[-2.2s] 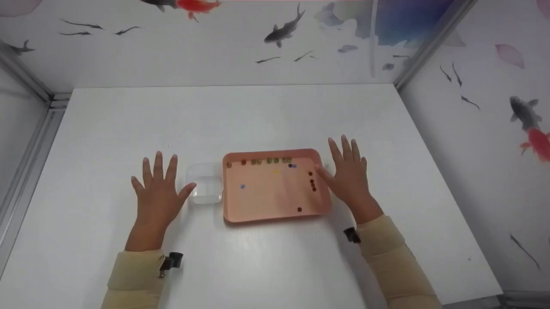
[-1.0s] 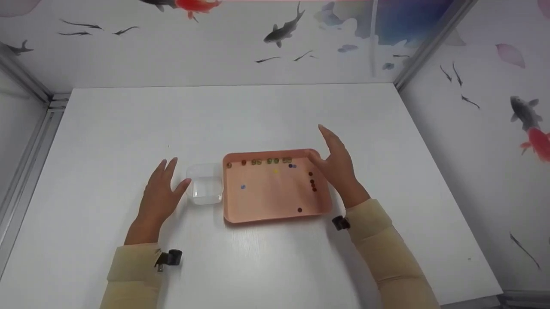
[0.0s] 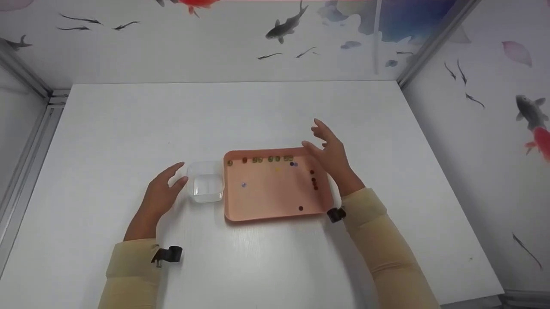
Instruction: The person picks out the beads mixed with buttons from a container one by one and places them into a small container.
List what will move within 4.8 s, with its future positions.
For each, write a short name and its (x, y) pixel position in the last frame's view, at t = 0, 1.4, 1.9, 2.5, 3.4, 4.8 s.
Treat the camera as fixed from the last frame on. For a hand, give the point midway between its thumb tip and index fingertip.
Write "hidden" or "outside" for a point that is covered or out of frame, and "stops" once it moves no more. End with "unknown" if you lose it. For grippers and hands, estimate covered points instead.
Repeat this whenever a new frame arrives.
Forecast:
right hand: (312, 133) (297, 143) (293, 150) (296, 157) (293, 159) (291, 161)

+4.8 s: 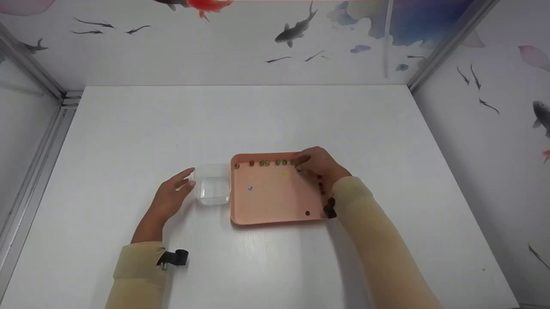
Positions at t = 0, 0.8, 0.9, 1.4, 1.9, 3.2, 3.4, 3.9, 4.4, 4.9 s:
green glass marble bead: (297, 162) (297, 162) (296, 162) (294, 162) (293, 159) (278, 150) (275, 150) (267, 150) (257, 152) (248, 155)
right hand: (298, 165) (298, 165) (298, 164) (296, 162) (295, 162) (281, 147) (279, 147) (271, 149) (263, 150) (254, 152)

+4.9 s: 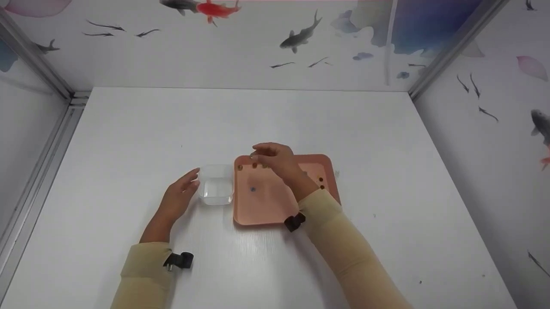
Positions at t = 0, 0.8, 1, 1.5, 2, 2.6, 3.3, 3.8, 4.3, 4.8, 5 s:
green glass marble bead: (252, 156) (240, 161) (236, 163) (227, 169) (222, 171) (219, 173) (217, 176) (215, 179) (217, 191) (219, 203) (219, 203)
right hand: (257, 153) (245, 159) (241, 160) (232, 166) (226, 169) (223, 171) (220, 175) (219, 177) (219, 175) (222, 171) (225, 170)

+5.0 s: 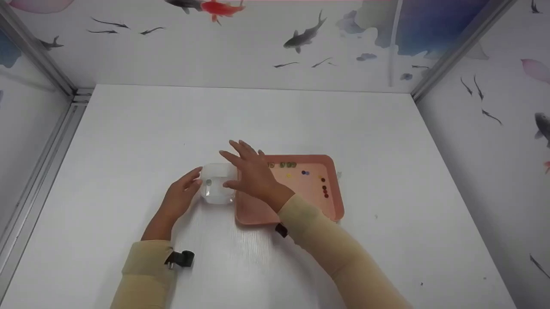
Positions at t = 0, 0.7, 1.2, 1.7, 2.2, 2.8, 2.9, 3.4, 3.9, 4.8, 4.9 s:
right hand: (227, 169) (239, 167) (248, 163) unknown

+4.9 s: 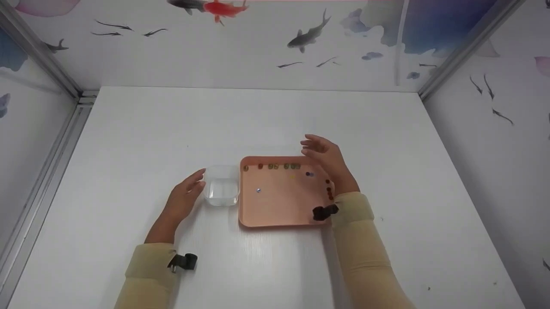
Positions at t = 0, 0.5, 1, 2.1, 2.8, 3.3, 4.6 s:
right hand: (307, 144) (305, 149) (304, 156) (302, 165) stops

